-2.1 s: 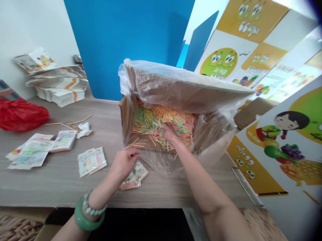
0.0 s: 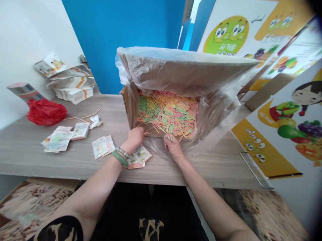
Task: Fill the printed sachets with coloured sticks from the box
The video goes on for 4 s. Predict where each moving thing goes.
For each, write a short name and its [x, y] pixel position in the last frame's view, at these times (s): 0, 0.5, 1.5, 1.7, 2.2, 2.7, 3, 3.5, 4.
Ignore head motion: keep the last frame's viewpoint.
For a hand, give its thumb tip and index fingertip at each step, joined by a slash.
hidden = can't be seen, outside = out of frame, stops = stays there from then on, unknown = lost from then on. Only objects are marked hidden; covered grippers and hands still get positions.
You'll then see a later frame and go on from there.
printed sachet: [141, 155] [141, 155] [132, 155] [130, 152] [133, 151] [140, 144] [149, 141] [154, 142] [157, 135]
bunch of coloured sticks: [169, 138] [167, 137] [165, 142] [164, 141] [142, 144] [151, 143] [161, 145] [171, 133] [187, 116]
left hand: [141, 134]/[143, 133] [166, 140]/[165, 142] [127, 148]/[127, 147] [129, 146]/[129, 139] [133, 144]/[137, 141] [147, 142]/[146, 143] [152, 141]/[151, 140] [157, 141]/[155, 142] [161, 136]/[159, 137]
right hand: [165, 138]/[165, 139] [164, 132]/[166, 131] [164, 141]/[163, 139] [162, 141]/[160, 139] [141, 148]/[137, 147] [147, 140]/[148, 144] [157, 138]/[156, 139] [167, 129]/[167, 128] [182, 112]/[181, 112]

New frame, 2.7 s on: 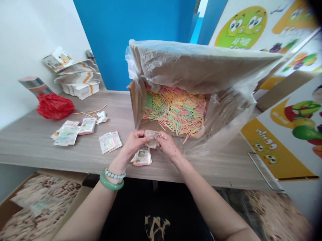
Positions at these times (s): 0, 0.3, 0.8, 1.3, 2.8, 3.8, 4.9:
printed sachet: [151, 139] [160, 137] [164, 138] [168, 132] [167, 135] [160, 137] [168, 131]
bunch of coloured sticks: [159, 139] [169, 142] [178, 131] [196, 114] [172, 126] [176, 130] [169, 127]
left hand: [156, 139]/[154, 140] [160, 138]/[159, 137] [165, 137]/[163, 138] [169, 133]/[167, 134] [170, 139]/[162, 143] [162, 137]/[158, 142] [173, 136]/[168, 142]
right hand: [154, 137]/[156, 141] [165, 135]/[164, 136] [175, 126]/[174, 125] [190, 109]/[189, 110] [174, 115]/[174, 119] [175, 122]/[174, 124] [168, 120]/[168, 125]

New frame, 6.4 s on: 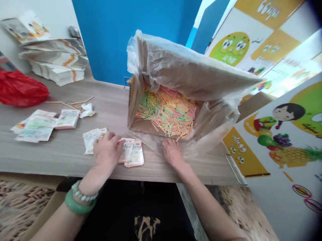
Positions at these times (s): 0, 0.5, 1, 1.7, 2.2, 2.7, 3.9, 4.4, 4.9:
printed sachet: hidden [125, 149] [123, 149] [117, 151] [159, 143] [159, 140] [155, 161] [156, 155] [157, 144]
bunch of coloured sticks: hidden hidden hidden [177, 132] [170, 136] [163, 141] [165, 142] [165, 142] [170, 145]
left hand: [121, 140]/[118, 139] [126, 147]/[116, 149] [122, 145]/[117, 149] [123, 145]/[118, 142] [169, 138]/[164, 132] [166, 142]/[164, 141] [159, 158]/[158, 152] [157, 150]/[153, 146] [161, 142]/[160, 141]
right hand: [164, 146]/[162, 146] [178, 127]/[174, 122] [166, 126]/[169, 125] [176, 127]/[175, 128] [153, 142]/[153, 134] [159, 142]/[155, 142] [162, 141]/[162, 138] [165, 138]/[164, 138] [170, 138]/[169, 139]

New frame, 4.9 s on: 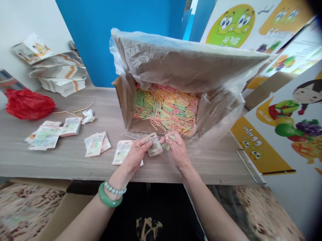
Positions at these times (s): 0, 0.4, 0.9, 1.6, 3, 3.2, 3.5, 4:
printed sachet: [153, 145] [151, 152] [149, 154] [146, 149] hidden [103, 142] [108, 138] [95, 140]
printed sachet: hidden hidden hidden hidden [130, 153] [130, 153] [123, 152] [127, 150]
bunch of coloured sticks: [167, 144] [173, 139] [159, 136] [149, 139] hidden hidden hidden hidden
left hand: [156, 142]/[156, 140] [157, 147]/[154, 150] [156, 152]/[149, 154] [153, 143]/[154, 148] unknown
right hand: [166, 137]/[166, 138] [175, 132]/[175, 132] [164, 126]/[164, 129] [150, 137]/[148, 139] [136, 152]/[139, 151] [132, 153]/[139, 148] [123, 154]/[132, 149] [138, 150]/[137, 149]

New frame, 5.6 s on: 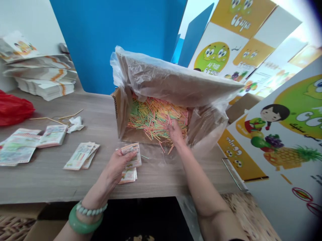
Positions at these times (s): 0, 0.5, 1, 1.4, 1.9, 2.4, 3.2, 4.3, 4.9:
printed sachet: [131, 156] [145, 150] [141, 148] [142, 159] [141, 162] [145, 164] [144, 167] [153, 138] [162, 135]
bunch of coloured sticks: hidden [152, 148] [152, 148] [150, 149] [153, 149] [159, 143] [157, 146] [155, 135] [162, 128]
left hand: [141, 152]/[137, 151] [150, 148]/[151, 150] [147, 143]/[145, 139] [147, 154]/[146, 152] [147, 158]/[145, 156] [152, 161]/[148, 163] [153, 162]/[144, 167] [151, 140]/[147, 144] [165, 131]/[163, 133]

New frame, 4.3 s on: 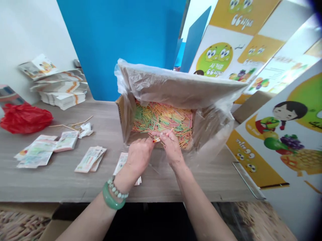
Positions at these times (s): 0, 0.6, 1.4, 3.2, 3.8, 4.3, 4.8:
printed sachet: [155, 141] [164, 138] [157, 139] [96, 158] stops
printed sachet: hidden hidden hidden [131, 169] [124, 155] [153, 163] [150, 165]
bunch of coloured sticks: [158, 138] [165, 131] hidden hidden hidden hidden hidden
left hand: [154, 143]/[150, 147] [168, 135]/[167, 136] [161, 135]/[162, 137] [121, 162]/[125, 166] [124, 153]/[125, 148] [147, 160]/[151, 162] [146, 159]/[149, 161]
right hand: [161, 133]/[161, 137] [167, 124]/[164, 127] [164, 129]/[164, 129] [167, 150]/[166, 151] [156, 139]/[160, 137] unknown

